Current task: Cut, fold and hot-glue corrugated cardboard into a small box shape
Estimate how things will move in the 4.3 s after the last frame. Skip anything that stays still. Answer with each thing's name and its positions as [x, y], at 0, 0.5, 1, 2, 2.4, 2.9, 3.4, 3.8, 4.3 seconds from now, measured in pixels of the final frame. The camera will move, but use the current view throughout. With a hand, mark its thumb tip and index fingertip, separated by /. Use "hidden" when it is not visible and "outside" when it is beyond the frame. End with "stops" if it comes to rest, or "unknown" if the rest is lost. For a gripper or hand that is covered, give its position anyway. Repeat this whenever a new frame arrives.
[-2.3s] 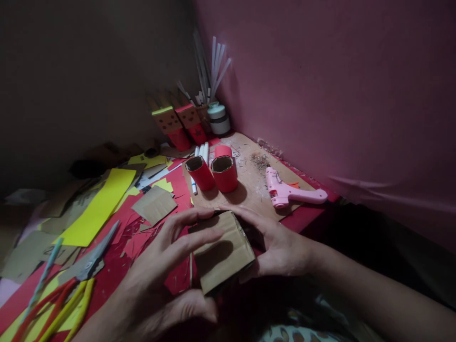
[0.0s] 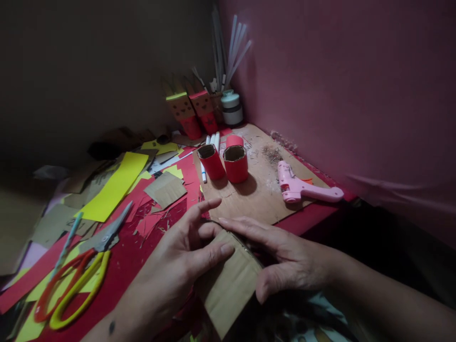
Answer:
small brown cardboard box: [228, 282] [227, 283] [226, 284] [226, 282] [225, 278] [226, 278] [225, 281] [223, 285] [220, 292]
left hand: [239, 243]/[220, 201] [233, 242]/[218, 200] [231, 244]/[215, 200] [233, 244]/[215, 201] [240, 273]/[215, 202] [244, 270]/[216, 200] [240, 267]/[221, 202] [239, 272]/[218, 203] [225, 244]/[220, 208]
right hand: [259, 314]/[221, 219] [255, 317]/[218, 221] outside/[220, 218] outside/[221, 217] outside/[225, 209] outside/[219, 216] [234, 295]/[221, 223] [234, 302]/[218, 224] [234, 312]/[215, 226]

